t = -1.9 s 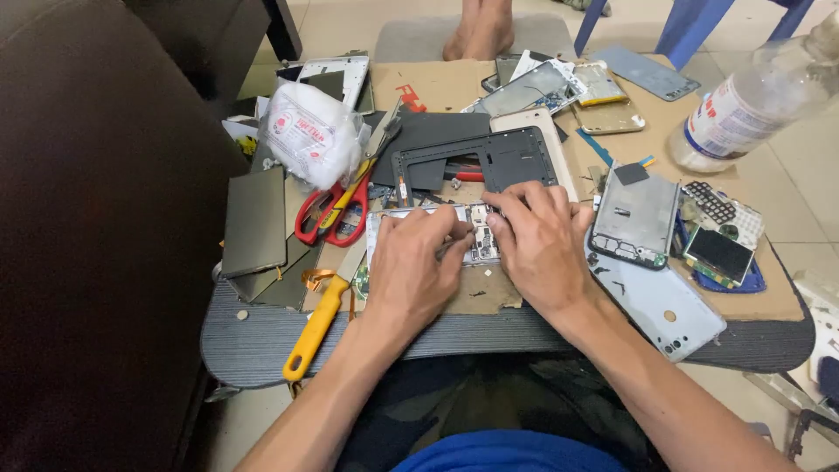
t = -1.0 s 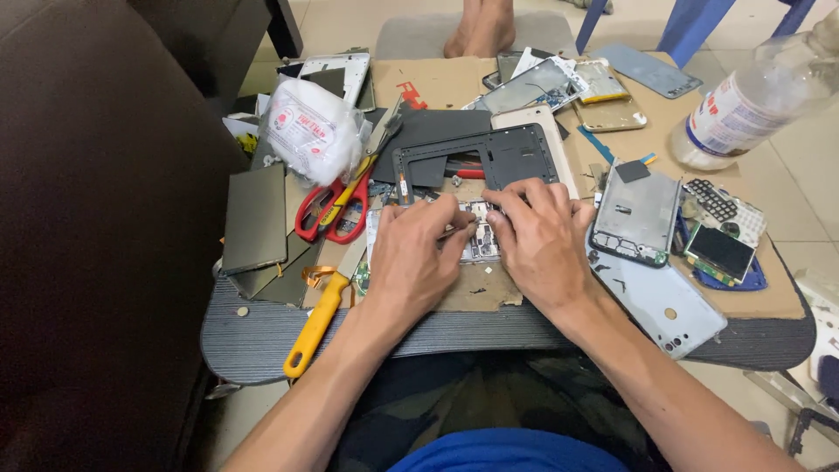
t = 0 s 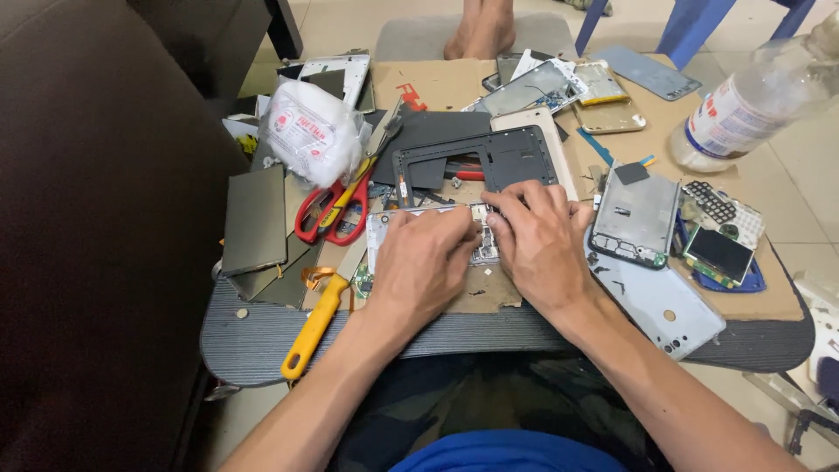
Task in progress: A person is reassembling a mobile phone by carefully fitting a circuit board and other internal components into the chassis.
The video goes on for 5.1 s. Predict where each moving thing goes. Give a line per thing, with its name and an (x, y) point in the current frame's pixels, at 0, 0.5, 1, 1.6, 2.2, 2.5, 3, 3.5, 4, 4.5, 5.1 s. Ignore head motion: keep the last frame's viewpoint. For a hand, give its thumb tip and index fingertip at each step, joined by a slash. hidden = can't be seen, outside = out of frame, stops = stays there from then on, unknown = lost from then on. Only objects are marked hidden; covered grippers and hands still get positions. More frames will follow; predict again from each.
silver phone chassis with circuit board: (480, 239) (486, 240) (471, 240) (471, 240) (471, 240) (471, 240) (471, 240) (471, 240) (471, 240) (479, 242) (402, 230)
left hand: (472, 240)/(471, 244) (472, 234)/(468, 233) (478, 234)/(472, 229) (477, 234)/(470, 225) (479, 231)/(469, 220) (477, 225)/(483, 216) (475, 231)/(482, 212) (478, 227)/(477, 213) (476, 230)/(473, 219) (475, 235)/(469, 230) (478, 233)/(475, 239)
right hand: (487, 211)/(483, 199) (493, 208)/(487, 188) (482, 227)/(476, 213) (479, 226)/(480, 221) (482, 222)/(477, 210) (484, 218)/(480, 211) (484, 215)/(487, 208) (482, 216)/(484, 212) (481, 217)/(483, 215) (491, 207)/(488, 189) (483, 211)/(482, 198)

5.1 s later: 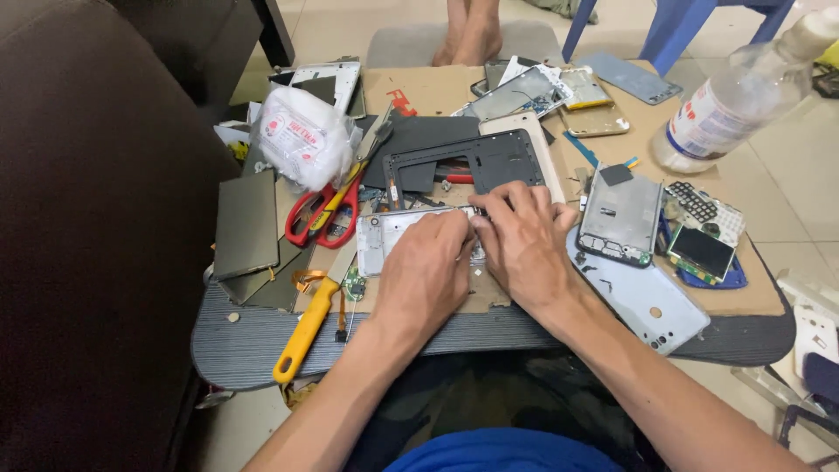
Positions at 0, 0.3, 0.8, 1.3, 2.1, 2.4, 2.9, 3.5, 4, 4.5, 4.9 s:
silver phone chassis with circuit board: (391, 233) (389, 236) (391, 237) (404, 233) (401, 234) (393, 235) (477, 246) (478, 248) (471, 249) (470, 250) (468, 241)
metal tweezers: hidden hidden hidden hidden hidden hidden (456, 232) (457, 223) (452, 223) (447, 220) (445, 217)
left hand: (468, 237)/(465, 242) (465, 239)/(462, 245) (466, 234)/(466, 241) (466, 232)/(465, 242) (468, 230)/(469, 238) (467, 227)/(462, 233) (468, 227)/(466, 228) (473, 228)/(469, 224) (473, 226)/(471, 221) (471, 224)/(469, 215) (459, 218)/(459, 213)
right hand: (473, 215)/(472, 201) (473, 219)/(474, 204) (473, 220)/(472, 206) (477, 213)/(470, 204) (480, 213)/(473, 204) (478, 216)/(473, 206) (481, 212)/(472, 204) (497, 219)/(476, 203) (488, 230)/(473, 195) (483, 219)/(480, 211) (485, 226)/(479, 200)

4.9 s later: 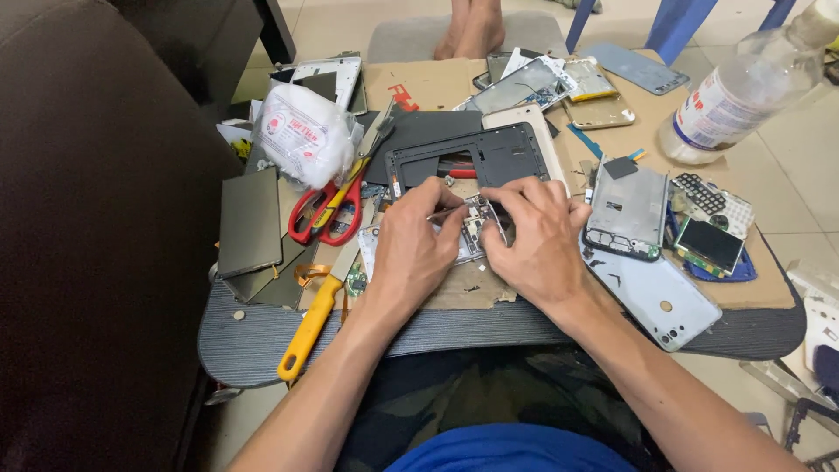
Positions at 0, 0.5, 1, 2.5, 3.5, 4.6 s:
silver phone chassis with circuit board: (469, 236) (462, 239) (466, 241) (456, 236) (422, 253) (450, 246)
metal tweezers: (447, 212) (442, 208) (446, 215) (434, 202) (462, 202) (436, 191)
left hand: (461, 213)/(461, 208) (459, 210)/(459, 207) (466, 220)/(467, 213) (456, 204)/(455, 196) (461, 203)/(462, 196) (452, 195)/(449, 188)
right hand: (487, 221)/(481, 195) (479, 223)/(481, 196) (479, 225)/(481, 198) (486, 211)/(482, 207) (473, 211)/(476, 216) (476, 215)/(473, 207)

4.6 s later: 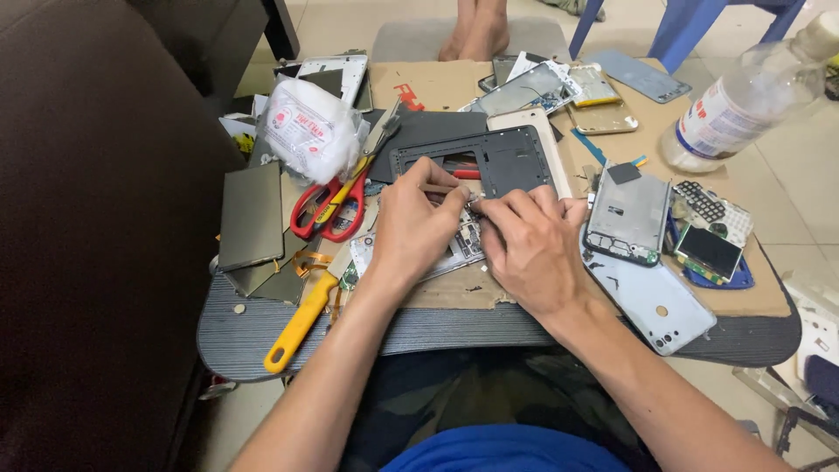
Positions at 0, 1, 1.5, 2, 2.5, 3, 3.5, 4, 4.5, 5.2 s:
silver phone chassis with circuit board: (456, 245) (454, 244) (458, 246) (458, 245) (460, 238) (457, 234) (449, 240) (449, 240) (449, 240) (452, 227)
metal tweezers: (443, 190) (436, 197) (445, 197) (447, 193) (447, 191) (439, 185) (425, 179) (417, 173) (420, 175) (429, 187)
left hand: (458, 194)/(456, 187) (458, 200)/(453, 191) (465, 203)/(461, 194) (463, 199)/(458, 191) (459, 196)/(460, 188) (458, 186)/(453, 179) (450, 173)/(450, 178) (444, 161)/(445, 182) (448, 161)/(450, 188) (456, 185)/(458, 178)
right hand: (482, 215)/(479, 207) (480, 218)/(473, 191) (477, 218)/(474, 202) (472, 218)/(469, 206) (466, 219)/(474, 197) (481, 189)/(466, 170) (462, 189)/(458, 183) (456, 193)/(454, 192) (495, 166)/(478, 173) (485, 201)/(489, 187)

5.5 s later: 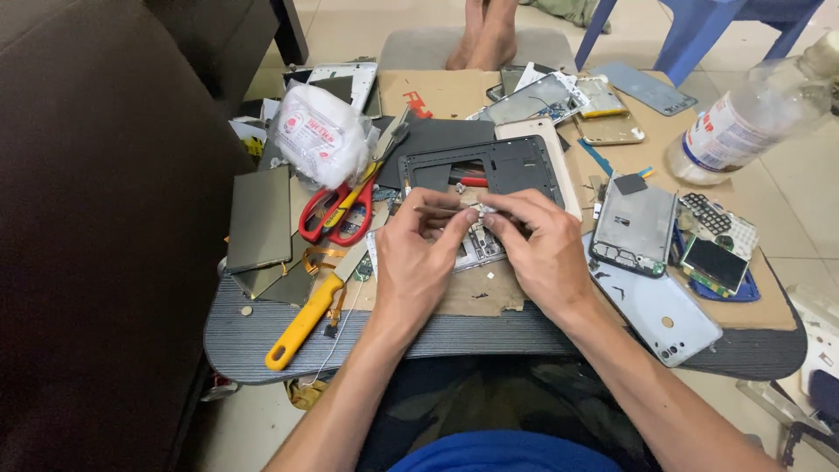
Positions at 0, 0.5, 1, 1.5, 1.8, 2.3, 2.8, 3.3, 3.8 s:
silver phone chassis with circuit board: (465, 245) (462, 246) (464, 252) (466, 249) (462, 245) (462, 245) (478, 245) (484, 254) (460, 262)
metal tweezers: (443, 212) (437, 204) (442, 223) (431, 213) (426, 211) (432, 211) (465, 212) (475, 222) (465, 208)
tiny square phone component: (482, 211) (493, 220) (482, 227) (477, 227) (482, 222) hidden hidden hidden hidden
left hand: (474, 214)/(462, 206) (472, 208)/(461, 199) (478, 228)/(466, 218) (461, 218)/(453, 217) (459, 216)/(449, 207) (464, 213)/(456, 210) (482, 217)/(478, 213) (489, 227)/(485, 225) (479, 222)/(477, 216)
right hand: (486, 217)/(478, 204) (485, 228)/(502, 224) (483, 233)/(491, 230) (477, 235)/(480, 220) (486, 228)/(484, 221) (483, 223)/(482, 214) (502, 214)/(493, 205) (506, 212)/(495, 204) (511, 214)/(494, 206)

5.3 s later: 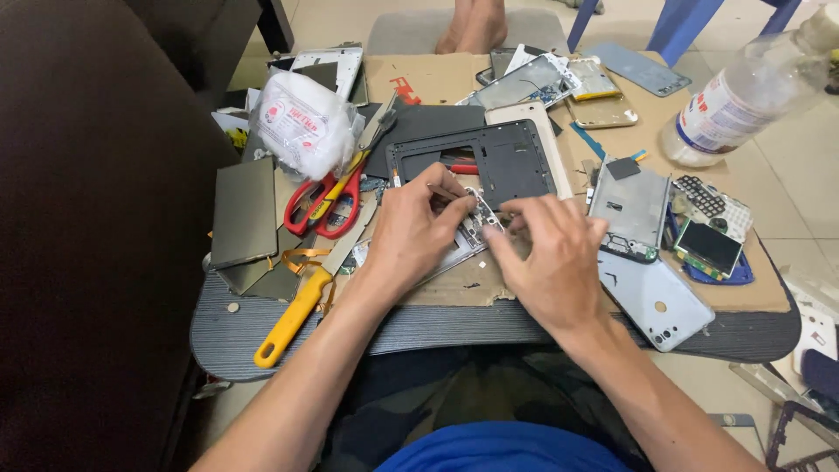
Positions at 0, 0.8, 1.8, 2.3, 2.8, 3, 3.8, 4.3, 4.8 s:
silver phone chassis with circuit board: (456, 245) (471, 232) (471, 235) (461, 238) (460, 241) (461, 245) (459, 246) (454, 242) (442, 241)
metal tweezers: (448, 194) (456, 203) (457, 211) (442, 198) (441, 208) (440, 206) (439, 207) (430, 200) (426, 182)
tiny square phone component: hidden hidden hidden hidden hidden hidden hidden (482, 214) (503, 214)
left hand: (468, 205)/(465, 199) (472, 209)/(469, 204) (480, 219)/(477, 213) (463, 207)/(460, 202) (464, 216)/(460, 211) (465, 215)/(460, 210) (465, 217)/(459, 213) (462, 210)/(453, 199) (456, 196)/(448, 183)
right hand: (488, 225)/(500, 212) (468, 242)/(498, 220) (469, 240)/(496, 222) (471, 240)/(497, 215) (476, 238)/(487, 226) (478, 238)/(488, 232) (477, 230)/(479, 206) (487, 217)/(482, 201) (487, 222)/(500, 214)

